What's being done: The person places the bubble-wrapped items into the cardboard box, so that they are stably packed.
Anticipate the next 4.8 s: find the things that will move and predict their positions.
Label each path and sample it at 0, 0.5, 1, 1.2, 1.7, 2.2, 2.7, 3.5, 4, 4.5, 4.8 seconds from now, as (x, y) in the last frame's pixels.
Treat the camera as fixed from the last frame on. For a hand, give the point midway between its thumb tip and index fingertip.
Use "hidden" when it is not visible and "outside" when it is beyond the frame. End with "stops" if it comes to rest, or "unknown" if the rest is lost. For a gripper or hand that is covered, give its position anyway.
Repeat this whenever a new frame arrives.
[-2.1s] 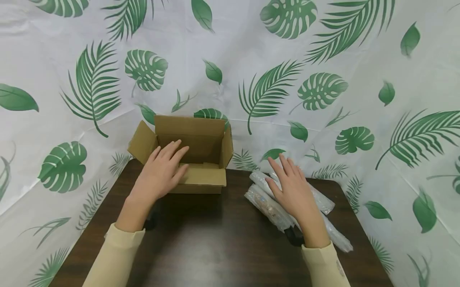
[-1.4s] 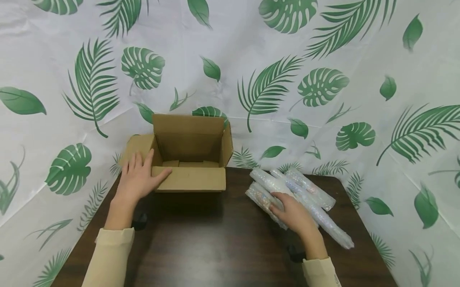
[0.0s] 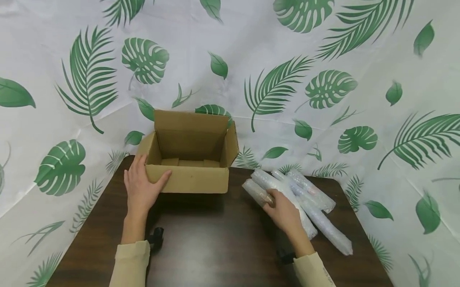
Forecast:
bubble-wrapped brownish item: (262, 198) (269, 172) (271, 145) (267, 131) (219, 125) (184, 138) (180, 161) hidden hidden hidden hidden
right hand: (269, 198) (277, 176) (282, 149) (277, 138) (238, 130) (199, 139) (191, 157) (192, 165) (191, 166) (195, 161) (203, 167)

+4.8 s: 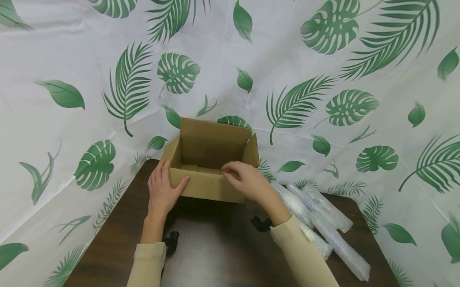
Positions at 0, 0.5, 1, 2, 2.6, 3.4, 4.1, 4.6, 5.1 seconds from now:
bubble-wrapped white tube: (313, 239) (313, 239) (303, 227) (306, 231) (304, 229) (300, 204) (299, 166) (275, 144) (232, 132)
right hand: (225, 173) (259, 189) (299, 221) (309, 239) (307, 236) (304, 209) (303, 172) (282, 151) (246, 138)

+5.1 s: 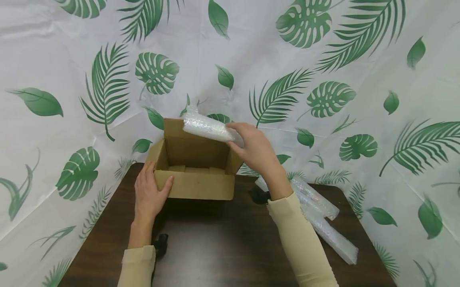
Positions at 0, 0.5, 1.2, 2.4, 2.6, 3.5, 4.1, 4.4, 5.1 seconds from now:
bubble-wrapped white tube: (213, 130) (186, 140) (189, 157) (194, 168) stops
right hand: (229, 135) (200, 143) (197, 152) (208, 151) (219, 158) (270, 187) (280, 190) stops

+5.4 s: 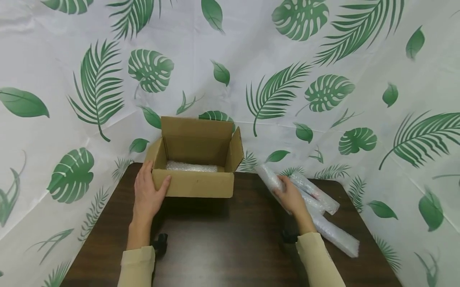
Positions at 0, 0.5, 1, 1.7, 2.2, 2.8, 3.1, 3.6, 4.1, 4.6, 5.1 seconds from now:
thick bubble-wrapped white roll: (275, 187) (275, 178) (271, 153) (231, 121) (197, 123) (184, 156) (184, 160) (185, 160) (185, 165) (184, 168) (190, 167)
right hand: (278, 182) (278, 173) (275, 153) (240, 125) (208, 126) (190, 154) (190, 159) (191, 160) (190, 162) (190, 167) (192, 166)

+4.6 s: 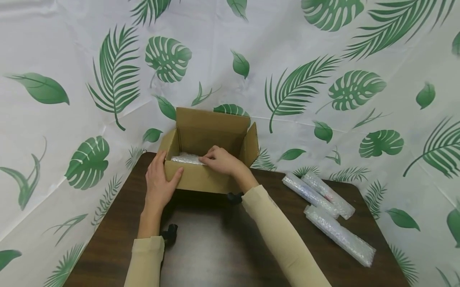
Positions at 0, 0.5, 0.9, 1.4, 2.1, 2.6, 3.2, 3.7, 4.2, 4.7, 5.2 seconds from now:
long bubble-wrapped lavender item: (341, 235) (341, 235) (341, 235) (341, 235) (341, 236) (340, 234) (339, 233) (339, 226) (332, 199) (314, 164) (281, 131)
right hand: (203, 161) (205, 161) (219, 161) (267, 173) (321, 212) (330, 230) (335, 229) (339, 226) (334, 201) (313, 161) (283, 132)

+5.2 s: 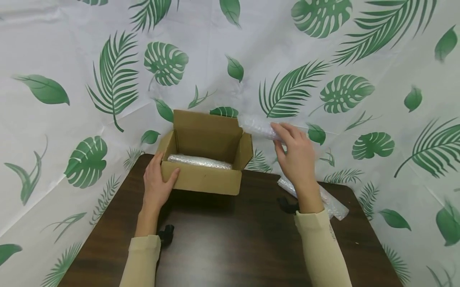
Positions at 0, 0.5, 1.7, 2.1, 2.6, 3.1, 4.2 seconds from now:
long bubble-wrapped lavender item: (272, 132) (228, 119) (207, 153) stops
right hand: (276, 133) (235, 120) (205, 145) (204, 145) (214, 142) (245, 145) (305, 195)

